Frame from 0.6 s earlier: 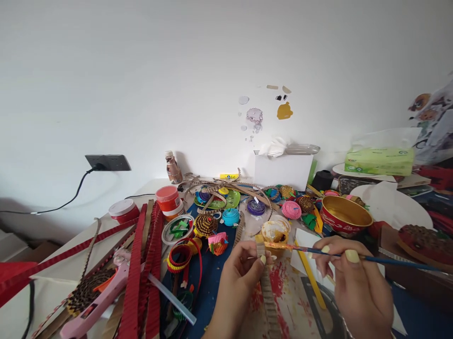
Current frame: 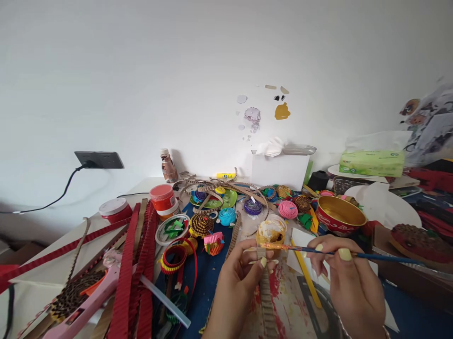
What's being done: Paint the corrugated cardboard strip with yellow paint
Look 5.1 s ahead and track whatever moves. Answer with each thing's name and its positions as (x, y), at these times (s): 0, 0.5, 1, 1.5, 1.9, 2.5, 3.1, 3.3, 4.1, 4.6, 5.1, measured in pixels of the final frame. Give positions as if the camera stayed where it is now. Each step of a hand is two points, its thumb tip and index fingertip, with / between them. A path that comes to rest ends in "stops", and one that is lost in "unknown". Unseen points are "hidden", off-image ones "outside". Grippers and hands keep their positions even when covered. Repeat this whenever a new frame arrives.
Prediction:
right hand: (341, 252)/(320, 257) (336, 251)/(316, 255) (335, 251)/(315, 253) (344, 249)/(326, 253) (334, 255)/(313, 256) (331, 256)/(311, 256) (336, 252)/(317, 254) (344, 255)/(325, 258) (334, 252)/(314, 253) (339, 254)/(318, 255) (333, 256)/(313, 255)

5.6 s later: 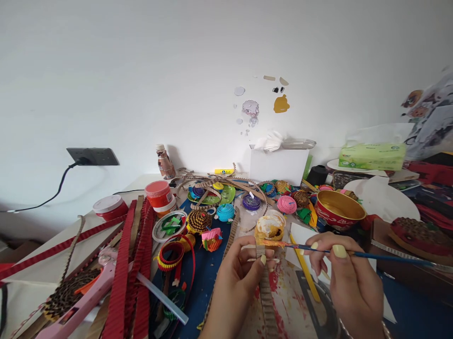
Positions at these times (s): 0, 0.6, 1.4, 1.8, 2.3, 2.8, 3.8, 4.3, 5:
blue-handled paintbrush: (342, 252) (344, 255) (344, 254) (341, 252) (352, 251) (342, 257) (338, 257) (340, 256) (344, 254)
right hand: (335, 248)/(314, 250) (336, 251)/(316, 251) (335, 251)/(315, 251) (333, 249)/(313, 251) (343, 244)/(325, 247) (333, 254)/(314, 256) (330, 255)/(311, 255) (331, 252)/(312, 253) (334, 248)/(317, 252)

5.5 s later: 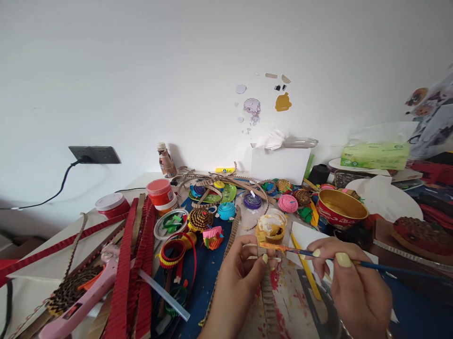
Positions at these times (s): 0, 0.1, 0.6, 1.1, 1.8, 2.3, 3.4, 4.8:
blue-handled paintbrush: (347, 261) (346, 260) (349, 260) (346, 256) (332, 237) (339, 243) (336, 247) (336, 250)
right hand: (338, 257)/(320, 258) (339, 257)/(320, 259) (343, 255)/(324, 259) (336, 251)/(318, 253) (322, 234)/(315, 228) (326, 240)/(318, 239) (320, 243)/(312, 243) (321, 246)/(315, 244)

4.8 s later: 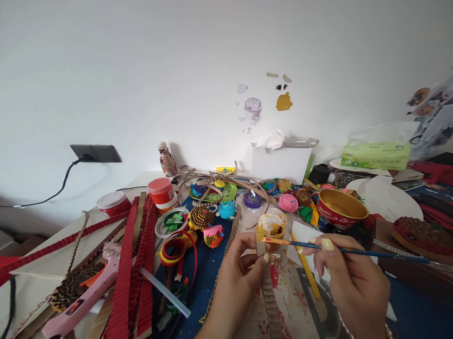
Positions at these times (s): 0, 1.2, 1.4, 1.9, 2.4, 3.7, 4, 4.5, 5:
blue-handled paintbrush: (336, 249) (320, 235) (322, 235) (333, 235) (340, 242) (337, 250) (339, 250) (341, 249) (349, 248)
right hand: (321, 245)/(315, 242) (324, 229)/(316, 231) (324, 229)/(316, 231) (332, 229)/(326, 231) (335, 236)/(327, 239) (334, 248)/(321, 248) (335, 247)/(321, 247) (335, 245)/(322, 243) (340, 242)/(331, 243)

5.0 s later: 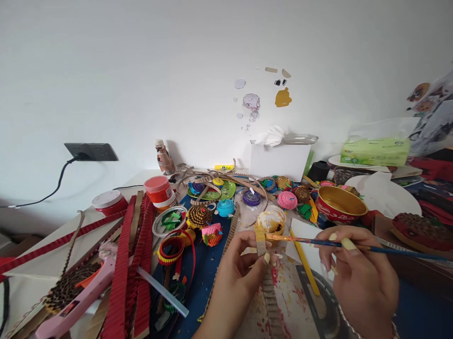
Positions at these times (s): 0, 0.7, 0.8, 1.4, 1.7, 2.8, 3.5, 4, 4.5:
blue-handled paintbrush: (350, 246) (345, 248) (343, 249) (340, 248) (347, 247) (346, 248) (345, 245) stops
right hand: (340, 239)/(331, 241) (338, 245)/(325, 243) (338, 245)/(324, 244) (335, 243)/(322, 241) (337, 242)/(327, 241) (338, 244)/(327, 241) (338, 241)/(325, 238) stops

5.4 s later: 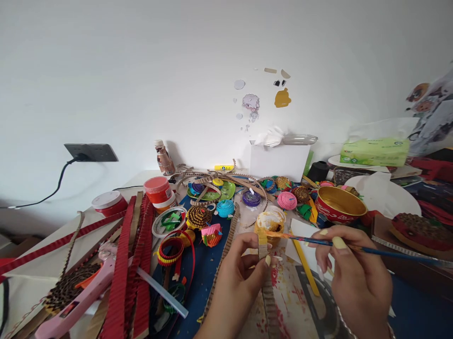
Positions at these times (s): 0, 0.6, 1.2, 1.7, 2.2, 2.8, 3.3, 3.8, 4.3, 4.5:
blue-handled paintbrush: (343, 246) (342, 231) (343, 226) (336, 225) (326, 224) (314, 223) (310, 220) (320, 218) (329, 219) (339, 230)
right hand: (337, 240)/(326, 236) (332, 226)/(323, 225) (330, 224)/(321, 225) (327, 226)/(321, 224) (315, 224)/(309, 223) (306, 225)/(300, 223) (305, 218)/(300, 221) (318, 213)/(314, 222) (338, 214)/(327, 218) (346, 224)/(337, 226)

